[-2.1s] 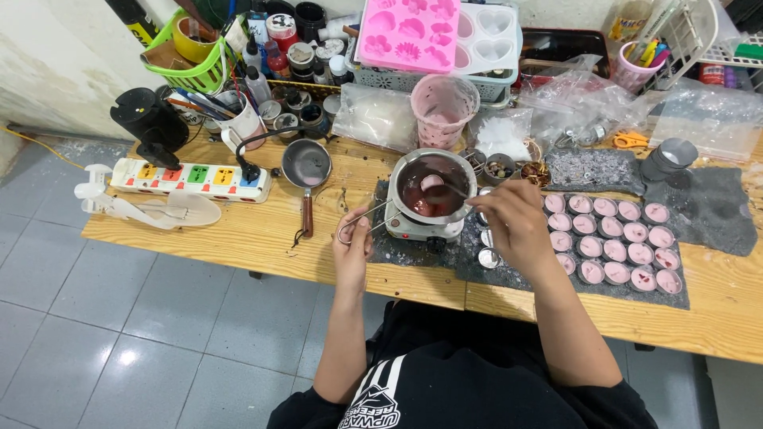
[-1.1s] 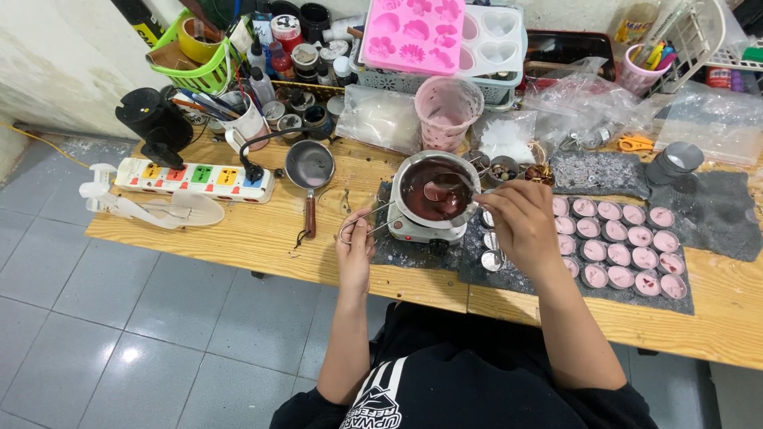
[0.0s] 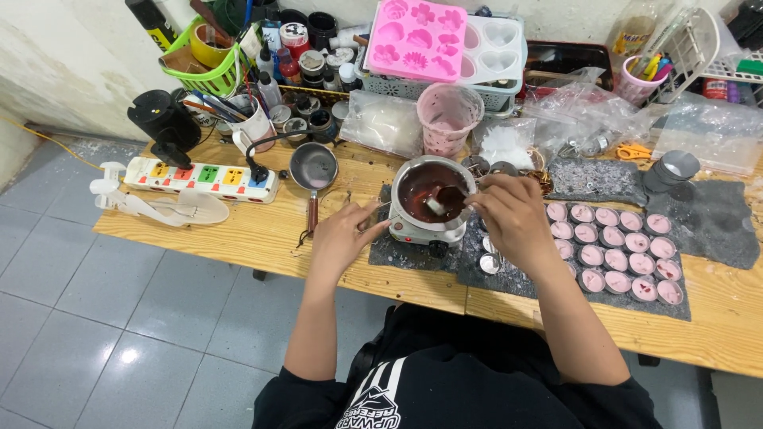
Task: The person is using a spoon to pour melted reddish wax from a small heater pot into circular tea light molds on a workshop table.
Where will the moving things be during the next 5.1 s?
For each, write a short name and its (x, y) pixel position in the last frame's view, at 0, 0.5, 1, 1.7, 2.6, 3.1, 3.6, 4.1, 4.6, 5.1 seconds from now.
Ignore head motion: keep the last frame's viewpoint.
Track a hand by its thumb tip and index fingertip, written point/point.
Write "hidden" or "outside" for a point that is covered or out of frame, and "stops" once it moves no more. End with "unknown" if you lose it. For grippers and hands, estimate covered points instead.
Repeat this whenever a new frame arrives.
metal spoon: (463, 199) (458, 198) (461, 194) (458, 194) (437, 194) (457, 198) (472, 202) (474, 200) (476, 176) (472, 199)
right hand: (474, 205)/(470, 199) (475, 211)/(469, 205) (482, 208)/(476, 203) (472, 198)/(470, 195) (448, 200)/(448, 193) (465, 208)/(461, 202) (486, 207)/(483, 206) (494, 185)/(483, 191) (512, 171)/(501, 172) (493, 174)/(483, 183)

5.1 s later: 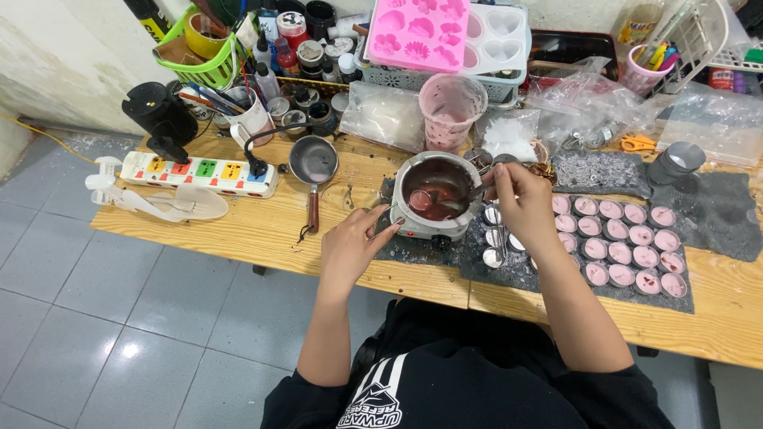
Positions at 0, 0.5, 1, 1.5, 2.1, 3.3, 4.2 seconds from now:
metal spoon: (475, 194) (479, 175) (466, 180) (464, 181) (470, 182) (463, 196) (457, 184)
metal tea light cup: (420, 199) (437, 184) (435, 203) stops
right hand: (496, 169)/(487, 178) (524, 157)/(507, 163) (484, 186)/(481, 182) (474, 192)/(475, 188) (496, 182)/(490, 180) (490, 201)/(485, 199) (471, 197)/(469, 190)

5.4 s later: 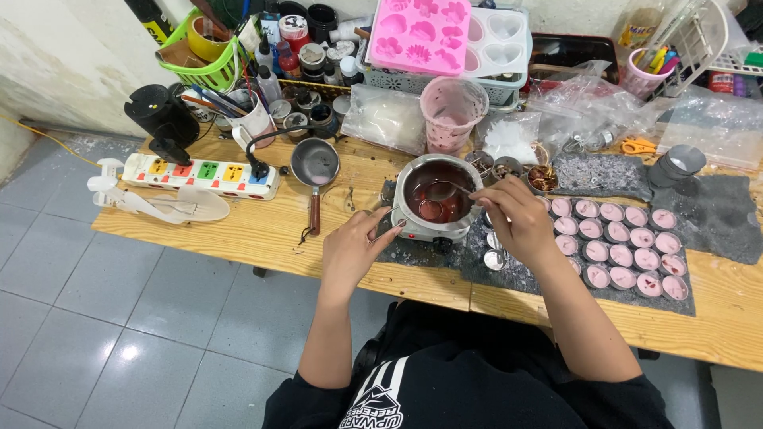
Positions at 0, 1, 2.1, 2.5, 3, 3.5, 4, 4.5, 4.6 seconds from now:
metal spoon: (459, 189) (456, 191) (469, 188) (476, 204) stops
metal tweezers: (503, 259) (503, 259) (503, 259) (503, 259) (502, 235) (537, 200) (550, 182) (545, 160) (548, 160)
right hand: (481, 199)/(476, 194) (474, 209)/(470, 199) (484, 194)/(482, 190) (520, 189)/(510, 184) (493, 235)/(510, 238) (539, 205)/(536, 213) (540, 197)/(540, 189) (518, 190)/(522, 190) (515, 190)/(521, 187)

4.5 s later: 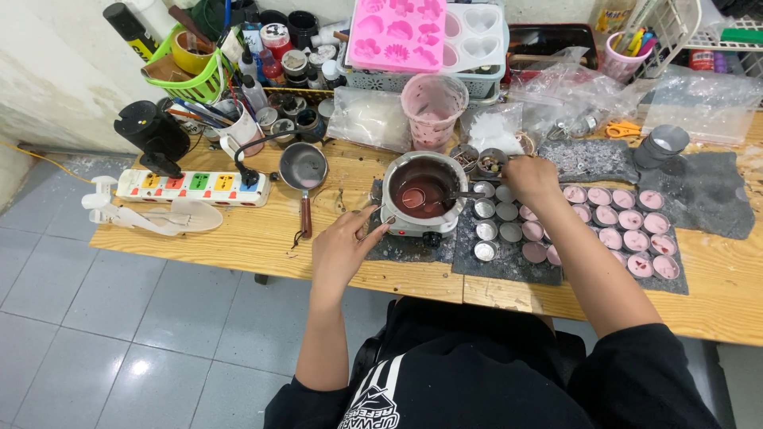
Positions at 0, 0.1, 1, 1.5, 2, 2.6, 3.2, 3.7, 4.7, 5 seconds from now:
metal tweezers: (525, 149) (526, 149) (563, 182) (558, 175) (427, 186) (426, 173) (451, 170) (431, 174) (474, 232) (472, 230)
metal tea light cup: (412, 198) (412, 198) (412, 198) (412, 198) (412, 198) (413, 197) (417, 193) (418, 192) (447, 210) (445, 212)
right hand: (506, 181)/(511, 181) (504, 181)/(509, 178) (546, 184)/(538, 178) (560, 173)/(558, 171) (425, 190)/(430, 182) (427, 179)/(423, 172) (452, 171)/(448, 159) (432, 173)/(428, 164) (493, 243)/(472, 237) (486, 246)/(470, 241)

